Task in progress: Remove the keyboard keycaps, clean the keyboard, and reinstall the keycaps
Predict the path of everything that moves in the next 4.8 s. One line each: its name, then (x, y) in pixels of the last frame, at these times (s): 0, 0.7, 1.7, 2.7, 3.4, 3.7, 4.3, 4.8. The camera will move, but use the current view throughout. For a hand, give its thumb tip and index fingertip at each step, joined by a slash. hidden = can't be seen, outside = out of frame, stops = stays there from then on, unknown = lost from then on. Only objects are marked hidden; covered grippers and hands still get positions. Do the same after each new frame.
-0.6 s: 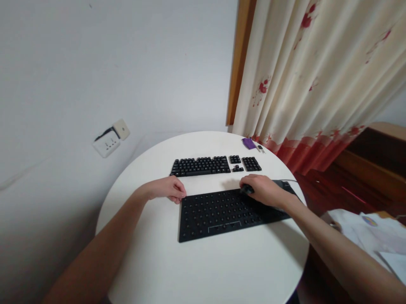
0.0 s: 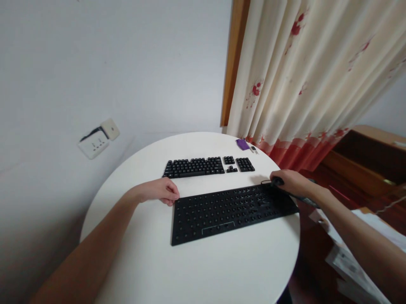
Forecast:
dark grey hand brush: (293, 189) (286, 194) (278, 191) (221, 199) (226, 196) (220, 197) (266, 192) (282, 190)
right hand: (279, 184)/(272, 183) (273, 189)/(265, 186) (263, 192)/(254, 189) (208, 209)/(197, 209) (214, 206)/(204, 208) (208, 208)/(198, 210) (252, 199)/(243, 201) (269, 195)/(260, 196)

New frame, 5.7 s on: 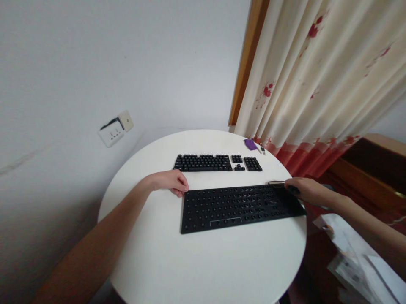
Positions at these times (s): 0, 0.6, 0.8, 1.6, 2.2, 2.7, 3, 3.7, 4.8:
dark grey hand brush: (311, 191) (296, 187) (313, 187) (289, 191) (232, 195) (201, 195) (205, 199) (256, 199) (315, 199)
left hand: (189, 193)/(187, 194) (188, 193)/(187, 193) (188, 194)/(187, 193) (189, 194)/(187, 193) (187, 195)/(187, 194) (180, 193)/(186, 196) (186, 195)/(187, 195) (188, 195)/(187, 194) (189, 193)/(187, 194)
right hand: (294, 193)/(289, 193) (284, 189)/(276, 191) (296, 189)/(291, 192) (277, 197)/(267, 196) (218, 203)/(210, 203) (186, 206)/(177, 208) (189, 209)/(183, 215) (243, 207)/(235, 208) (299, 198)/(292, 198)

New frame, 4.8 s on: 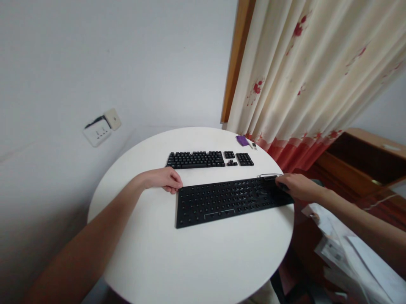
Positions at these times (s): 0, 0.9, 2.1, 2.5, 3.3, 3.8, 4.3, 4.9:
dark grey hand brush: (301, 187) (311, 188) (203, 204) (210, 200) (272, 195) (288, 201) (301, 199) (304, 191)
right hand: (287, 188)/(281, 188) (296, 187)/(290, 189) (184, 210)/(178, 212) (193, 210)/(188, 212) (260, 198)/(251, 199) (272, 196)/(263, 193) (286, 191)/(279, 188) (289, 188)/(282, 186)

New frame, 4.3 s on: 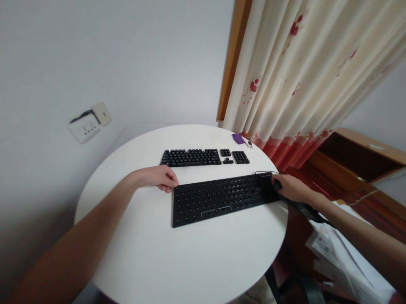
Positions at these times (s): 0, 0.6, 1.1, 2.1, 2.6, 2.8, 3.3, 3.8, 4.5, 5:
dark grey hand brush: (294, 196) (297, 188) (307, 192) (305, 193) (297, 194) (283, 195) (257, 199) (215, 205) (204, 220) (268, 214)
right hand: (280, 188)/(274, 186) (283, 185)/(277, 183) (291, 188)/(287, 190) (289, 191)/(283, 191) (280, 193)/(273, 193) (270, 197)/(263, 198) (246, 204)/(236, 206) (198, 214)/(192, 219) (170, 237)/(174, 236) (252, 215)/(241, 215)

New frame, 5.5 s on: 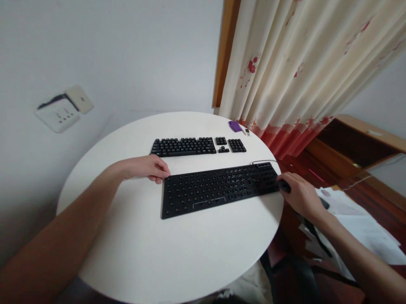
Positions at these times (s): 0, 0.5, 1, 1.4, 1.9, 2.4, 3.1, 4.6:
dark grey hand brush: (303, 197) (269, 191) (263, 190) (264, 191) (266, 189) (267, 194) (245, 199) (224, 205)
right hand: (282, 188)/(275, 184) (256, 192)/(246, 190) (252, 191)/(242, 191) (250, 190)/(243, 188) (250, 190)/(241, 189) (249, 187)/(243, 187) (233, 205)/(223, 207) (213, 211)/(198, 212)

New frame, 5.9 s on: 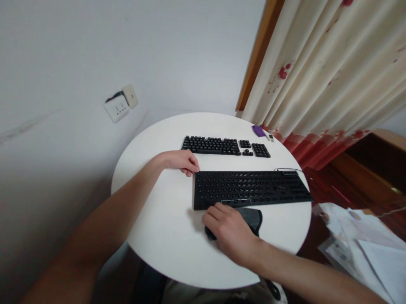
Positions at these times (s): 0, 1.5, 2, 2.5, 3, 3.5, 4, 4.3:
dark grey hand brush: (237, 223) (245, 233) (225, 217) (227, 218) (272, 219) (335, 216) (344, 220) (331, 212)
right hand: (217, 226)/(209, 230) (223, 235)/(210, 230) (205, 221)/(196, 220) (202, 218)/(196, 218) (248, 210)/(242, 204) (321, 202)/(316, 197) (326, 201)/(321, 197) (316, 195)/(312, 192)

